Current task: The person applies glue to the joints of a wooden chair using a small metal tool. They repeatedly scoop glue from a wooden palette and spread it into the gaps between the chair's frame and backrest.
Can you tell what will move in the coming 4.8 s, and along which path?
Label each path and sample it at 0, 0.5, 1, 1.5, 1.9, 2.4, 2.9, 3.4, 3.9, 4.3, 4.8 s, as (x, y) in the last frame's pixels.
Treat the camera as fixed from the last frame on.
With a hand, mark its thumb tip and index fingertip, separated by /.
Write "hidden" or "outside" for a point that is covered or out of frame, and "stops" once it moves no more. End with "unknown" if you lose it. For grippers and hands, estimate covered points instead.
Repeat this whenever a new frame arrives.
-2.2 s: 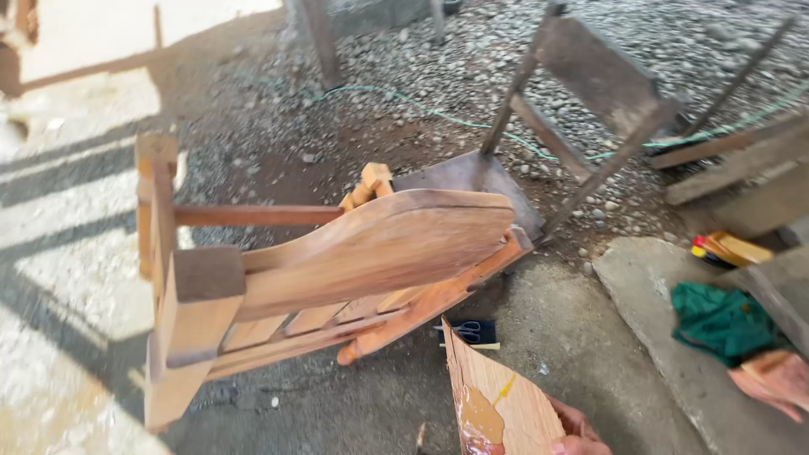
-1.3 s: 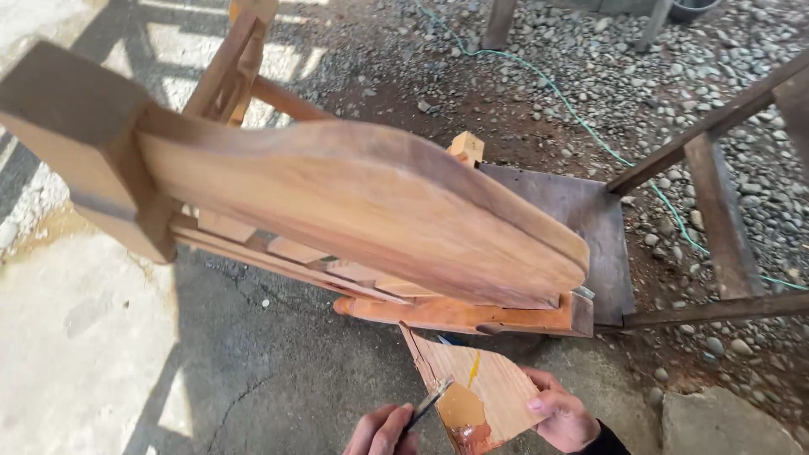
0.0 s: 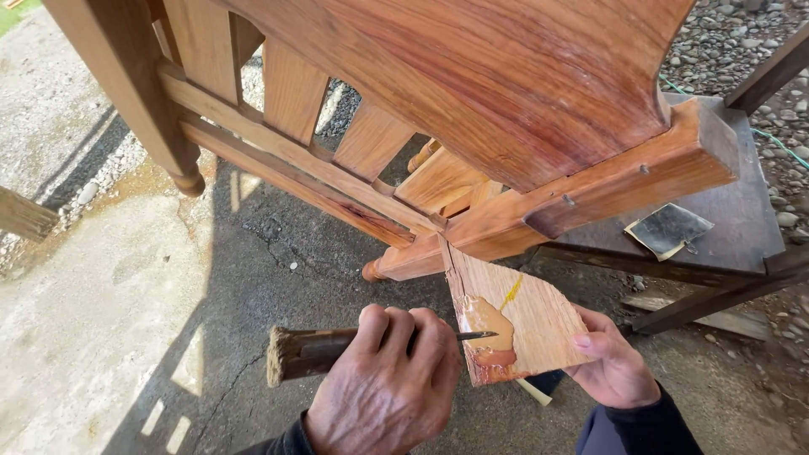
wooden-handled metal chisel: (367, 348) (375, 357) (395, 341) (401, 338) (397, 339) (404, 334) (382, 346) (437, 312) (489, 250) (504, 209) (516, 189)
plywood scrap palette with glue: (513, 322) (503, 312) (506, 310) (504, 311) (504, 314) (497, 315) (487, 320) (544, 334) (618, 348) (623, 343) (630, 339)
left hand: (437, 366)/(432, 322) (441, 384)/(421, 357) (453, 389)/(431, 376) (457, 384)/(439, 367) (454, 387)/(440, 376) (458, 386)/(448, 375) (441, 388)/(431, 382) (447, 327)/(474, 304) (484, 261)/(513, 234) (497, 216)/(529, 191) (509, 198)/(541, 176)
right hand: (581, 338)/(536, 304) (554, 335)/(527, 299) (552, 336)/(528, 299) (547, 339)/(527, 302) (541, 341)/(524, 304) (528, 341)/(510, 310) (527, 338)/(505, 312) (618, 330)/(574, 310) (711, 335)/(649, 313) (716, 325)/(657, 307) (724, 322)/(661, 306)

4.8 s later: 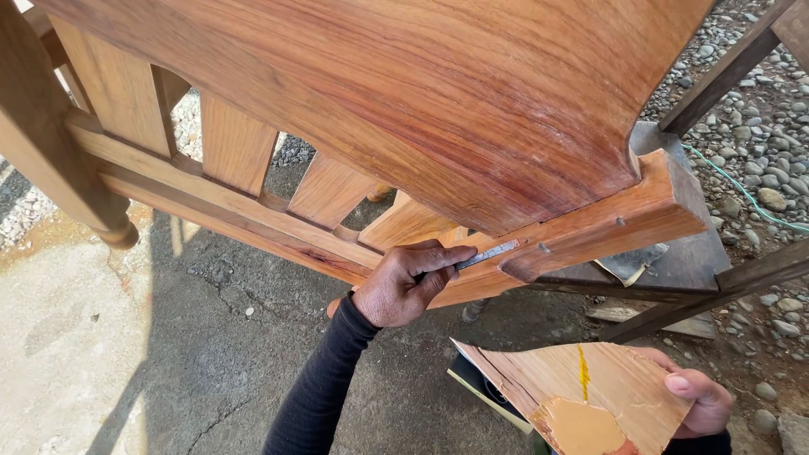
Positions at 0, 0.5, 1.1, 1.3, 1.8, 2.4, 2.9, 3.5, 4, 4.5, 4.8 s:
wooden-handled metal chisel: (449, 268) (432, 261) (449, 263) (450, 261) (450, 259) (448, 262) (442, 257) (438, 254) (429, 246) stops
plywood scrap palette with glue: (588, 394) (582, 396) (574, 391) (572, 389) (570, 389) (576, 390) (569, 385) (560, 379) (559, 382) stops
left hand: (441, 277)/(475, 252) (446, 272)/(476, 242) (457, 279)/(484, 249) (460, 278)/(485, 248) (459, 277)/(485, 247) (454, 278)/(487, 249) (450, 278)/(481, 236) (453, 273)/(479, 236) (464, 271)/(484, 243) stops
right hand: (679, 377)/(616, 353) (675, 383)/(615, 357) (663, 375)/(603, 352) (660, 375)/(601, 352) (662, 375)/(604, 351) (666, 377)/(607, 353) (658, 372)/(597, 349) (646, 365)/(588, 344) (644, 369)/(584, 347) stops

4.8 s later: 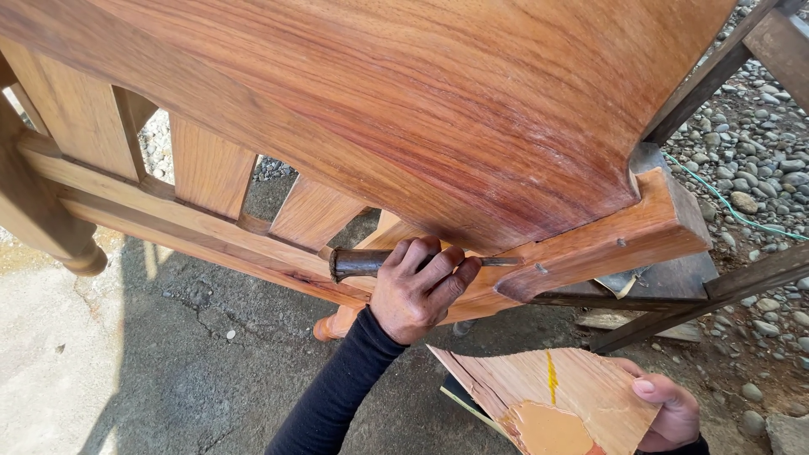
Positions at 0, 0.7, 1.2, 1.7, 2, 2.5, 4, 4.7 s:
wooden-handled metal chisel: (420, 263) (410, 267) (323, 378) outside outside outside (402, 315) (444, 209)
plywood scrap palette with glue: (556, 398) (551, 402) (491, 410) (437, 390) (423, 379) (405, 381) (538, 401) (584, 330)
left hand: (458, 282)/(476, 260) (443, 292)/(468, 264) (379, 400)/(399, 351) outside outside outside (404, 320)/(425, 296) (452, 217)/(470, 191)
right hand: (644, 383)/(585, 362) (637, 387)/(581, 366) (571, 401)/(518, 368) (495, 414)/(465, 364) (467, 421)/(450, 364) (440, 423)/(427, 370) (632, 393)/(583, 363) (669, 316)/(622, 304)

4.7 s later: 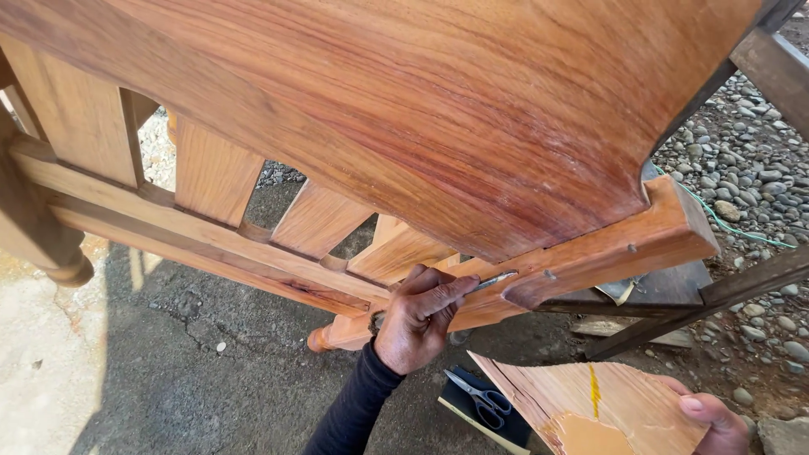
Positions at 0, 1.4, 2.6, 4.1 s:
wooden-handled metal chisel: (445, 298) (442, 283) (446, 280) (430, 284)
plywood scrap palette with glue: (597, 409) (556, 383) (541, 373) (544, 375)
left hand: (454, 305)/(475, 281) (450, 291)/(471, 271) (456, 286)/(473, 269) (435, 288)/(465, 264)
right hand: (693, 401)/(636, 378) (641, 351)/(610, 352) (622, 337)/(575, 334) (624, 342)/(566, 338)

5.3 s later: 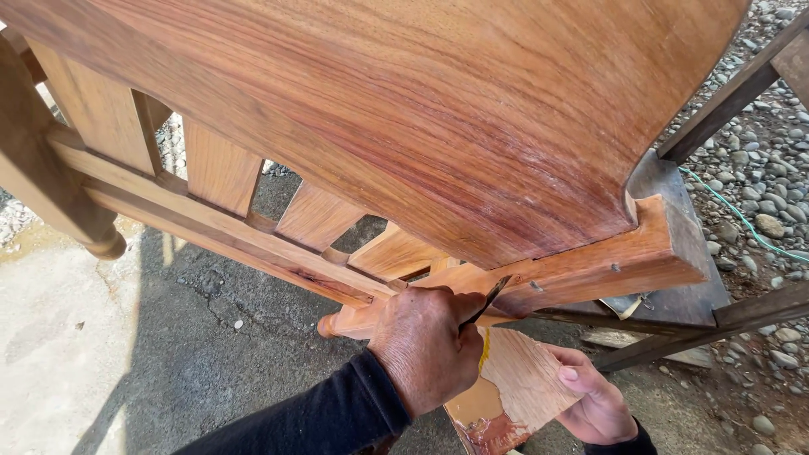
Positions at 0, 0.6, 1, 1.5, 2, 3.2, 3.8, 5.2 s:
wooden-handled metal chisel: (465, 326) (468, 331) (473, 331) (495, 343) (377, 340) (359, 420) (367, 409) (445, 309)
plywood scrap palette with glue: (508, 385) (511, 388) (514, 387) (524, 381) (500, 380) (476, 353) (475, 352) (464, 407)
left hand: (467, 334)/(474, 319) (472, 338)/(471, 331) (477, 338)/(480, 326) (501, 358)/(491, 350) (422, 349)/(444, 302) outside/(422, 448) outside/(429, 442) (447, 315)/(463, 294)
right hand: (568, 372)/(522, 348) (567, 372)/(521, 350) (567, 369)/(522, 348) (566, 367)/(522, 349) (571, 368)/(523, 346) (527, 376)/(502, 340) (525, 376)/(502, 338) (495, 402)/(447, 378)

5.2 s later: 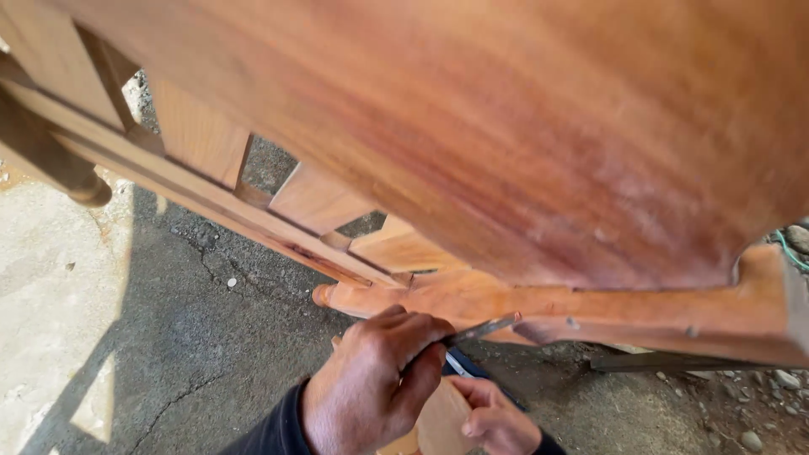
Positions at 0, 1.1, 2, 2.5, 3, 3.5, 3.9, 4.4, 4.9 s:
wooden-handled metal chisel: (430, 349) (369, 291) (380, 268) (388, 271) (386, 273) (366, 258) (327, 210) (334, 186) (340, 186)
plywood scrap palette with glue: (440, 423) outside outside outside outside outside outside outside outside
left hand: (430, 356)/(452, 334) (379, 342)/(362, 233) (410, 277)/(423, 216) (415, 278)/(428, 219) (411, 283)/(425, 223) (392, 272)/(414, 210) (393, 200)/(402, 170) (420, 197)/(403, 194) (425, 208)/(408, 208)
right hand: (473, 425)/(427, 388) outside outside outside outside outside outside outside outside

